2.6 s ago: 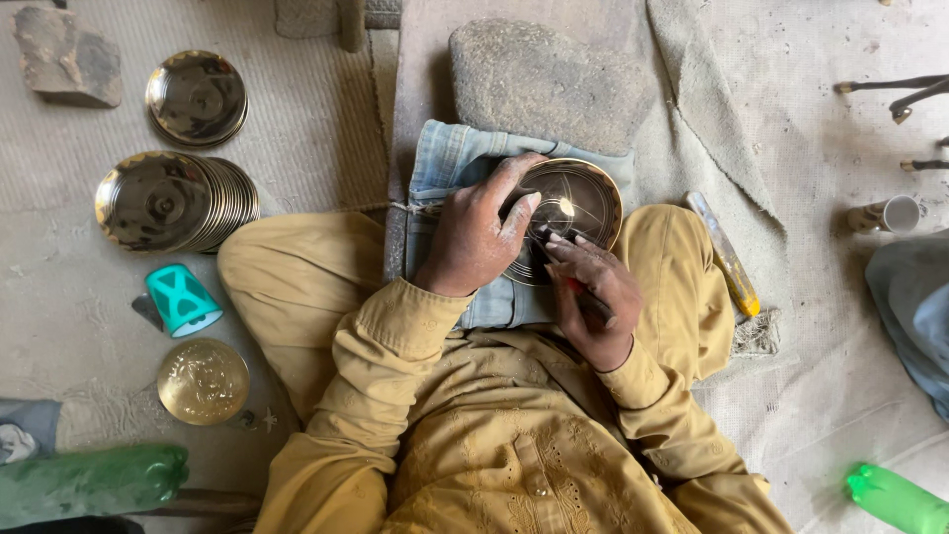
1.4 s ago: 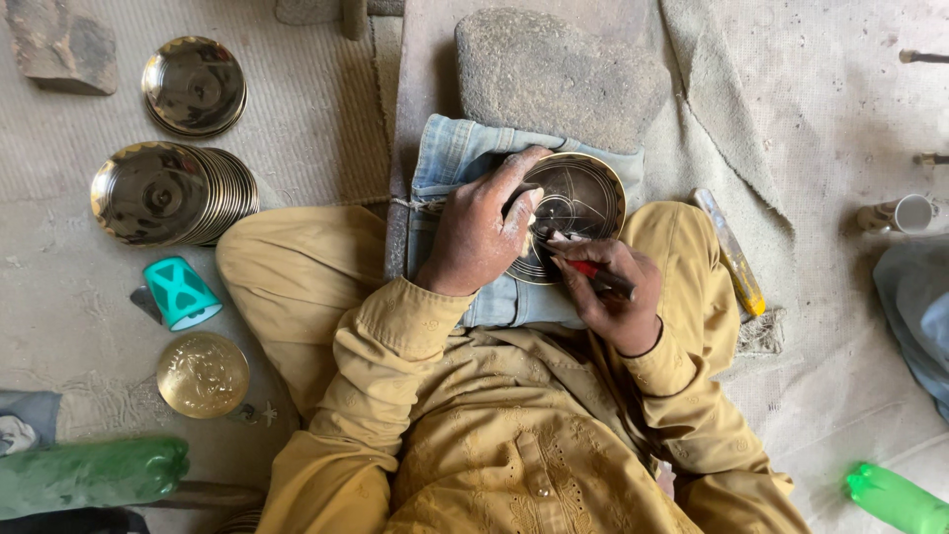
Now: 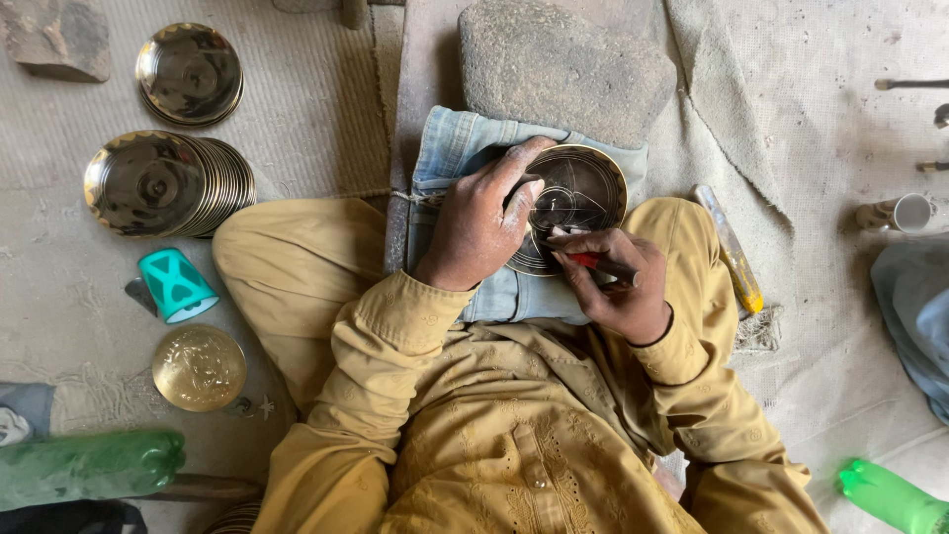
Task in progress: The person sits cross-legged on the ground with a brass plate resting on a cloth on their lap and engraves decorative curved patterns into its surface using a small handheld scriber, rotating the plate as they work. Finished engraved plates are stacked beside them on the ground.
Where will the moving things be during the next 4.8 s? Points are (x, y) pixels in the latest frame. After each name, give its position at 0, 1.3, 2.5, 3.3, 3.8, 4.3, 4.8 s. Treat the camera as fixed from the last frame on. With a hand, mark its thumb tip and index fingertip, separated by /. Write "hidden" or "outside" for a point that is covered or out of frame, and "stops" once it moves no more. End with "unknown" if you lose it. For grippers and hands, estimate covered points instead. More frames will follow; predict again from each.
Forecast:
metal scriber with red band: (589, 261) (590, 264) (594, 285) (678, 209) (608, 256) (605, 265) (606, 265)
left hand: (538, 184)/(547, 136) (536, 183)/(548, 137) (535, 191)/(524, 164) (539, 179)/(528, 170) (534, 185)/(533, 158) (533, 191)/(531, 160) (534, 196)/(528, 167)
right hand: (563, 255)/(574, 248) (568, 263)/(579, 256) (572, 265)/(591, 269) (648, 191)/(673, 192) (592, 242)/(602, 247) (589, 243)/(604, 252) (586, 246)/(609, 250)

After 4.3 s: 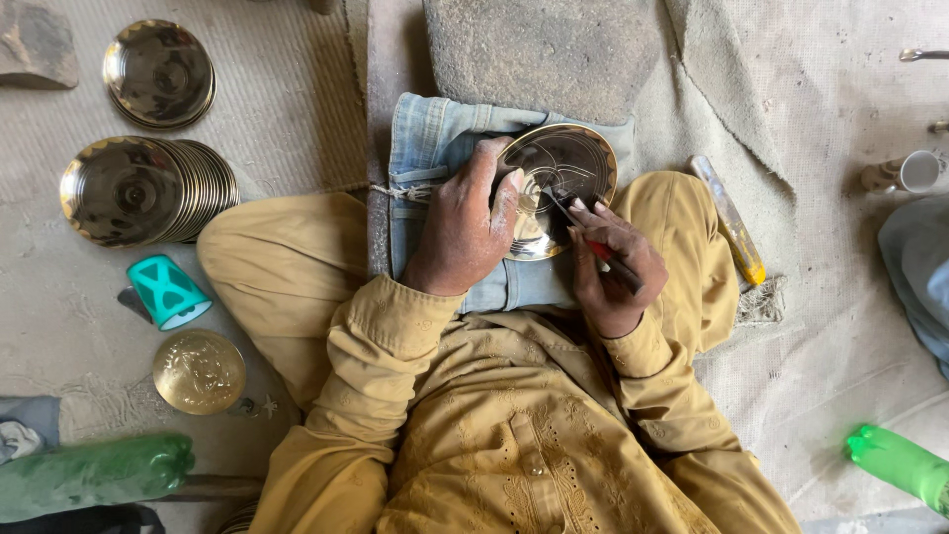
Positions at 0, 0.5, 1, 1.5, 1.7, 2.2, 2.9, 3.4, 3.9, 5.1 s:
metal scriber with red band: (596, 246) (597, 246) (596, 256) (594, 263) (590, 272) (579, 247) (581, 247) (585, 248) (589, 252) (653, 188)
right hand: (579, 224)/(594, 232) (576, 227)/(600, 230) (575, 236)/(594, 236) (573, 245)/(591, 246) (565, 255)/(584, 256) (554, 231)/(576, 235) (558, 233)/(580, 230) (560, 236)/(580, 234) (562, 243)/(578, 240) (618, 177)/(646, 174)

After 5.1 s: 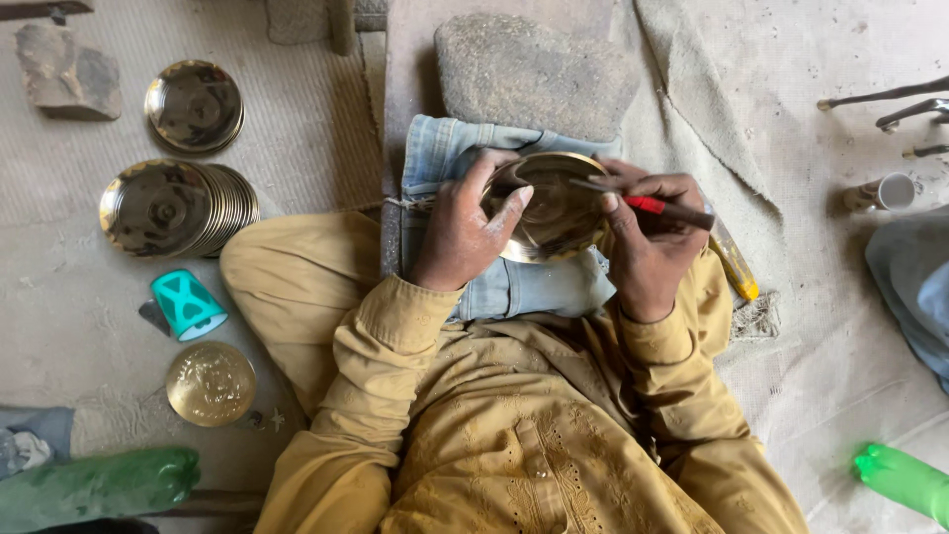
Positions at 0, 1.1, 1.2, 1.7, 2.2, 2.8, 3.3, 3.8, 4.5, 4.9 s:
metal scriber with red band: (644, 203) (587, 253) (584, 253) (584, 249) (586, 248) (587, 250) (589, 256) (586, 256) (588, 263) (585, 265)
right hand: (611, 194)/(637, 191) (567, 235)/(583, 238) (566, 235)/(585, 240) (567, 232)/(583, 238) (566, 229)/(586, 234) (566, 233)/(586, 235) (567, 241)/(586, 242) (566, 240)/(586, 243) (566, 245)/(584, 247) (564, 249)/(581, 250)

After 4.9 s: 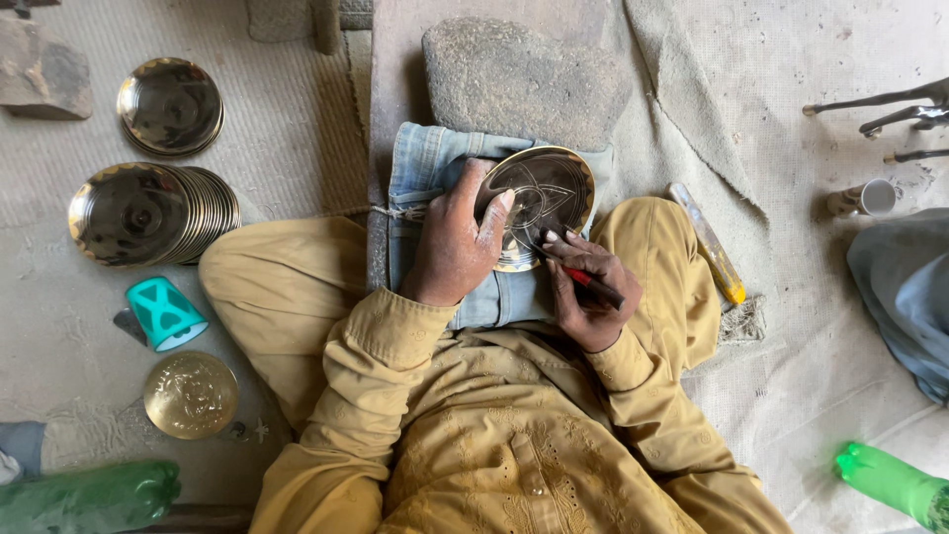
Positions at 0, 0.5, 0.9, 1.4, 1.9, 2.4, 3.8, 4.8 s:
metal scriber with red band: (575, 273) (561, 272) (560, 266) (561, 263) (562, 260) (563, 258) (569, 259) (639, 215)
left hand: (511, 193)/(504, 171) (518, 191)/(514, 152) (518, 193)/(515, 152) (516, 193)/(514, 154) (515, 193)/(512, 152) (513, 193)/(511, 152) (513, 190)/(511, 148) (506, 177)/(498, 181)
right hand: (555, 256)/(572, 258) (541, 254)/(543, 255) (536, 251)/(559, 254) (538, 254)/(554, 250) (542, 258)/(550, 248) (540, 260)/(548, 250) (558, 266)/(560, 254) (606, 205)/(628, 207)

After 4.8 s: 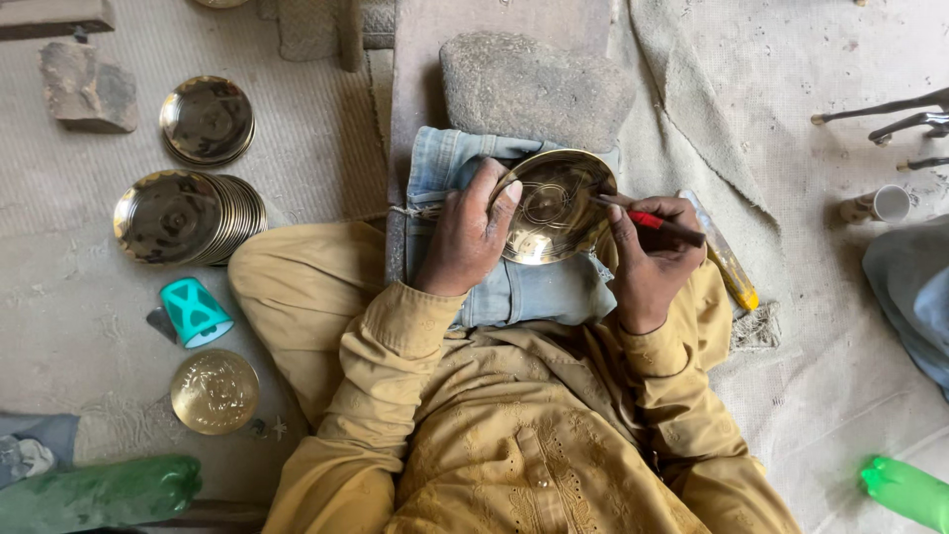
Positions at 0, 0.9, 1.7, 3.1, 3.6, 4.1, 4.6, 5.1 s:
round engraved brass plate: (553, 206) (548, 223) stops
metal scriber with red band: (645, 220) (585, 235) (582, 238) (578, 240) (569, 245) (599, 234) (599, 232) (593, 228)
left hand: (517, 183)/(509, 187) (535, 199)/(528, 173) (533, 202)/(526, 187) (532, 203)/(524, 190) (531, 200)/(525, 188) (530, 195)/(524, 180) stops
right hand: (614, 210)/(635, 211) (566, 214)/(585, 223) (564, 215)/(582, 231) (558, 220)/(575, 234) (548, 226)/(565, 233) (569, 216)/(588, 217) (572, 208)/(585, 208) (568, 206)/(583, 203)

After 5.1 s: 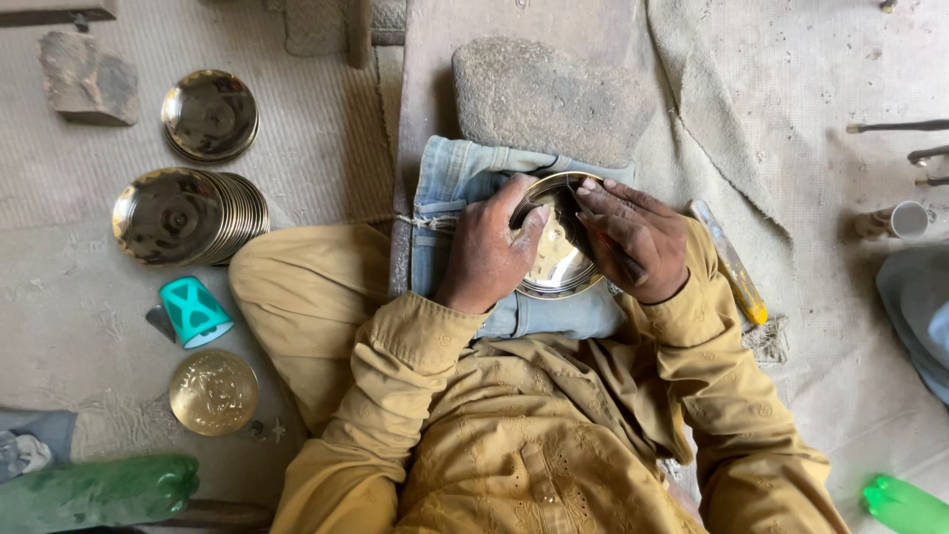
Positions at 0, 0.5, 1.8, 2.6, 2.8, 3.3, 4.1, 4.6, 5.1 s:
right hand: (580, 215)/(597, 213) (596, 220)/(599, 217) (592, 217)/(609, 214) (595, 216)/(615, 217) (589, 214)/(603, 214) (586, 215)/(608, 218) (589, 217)/(610, 217) (591, 217)/(612, 217) (608, 217)/(627, 221)

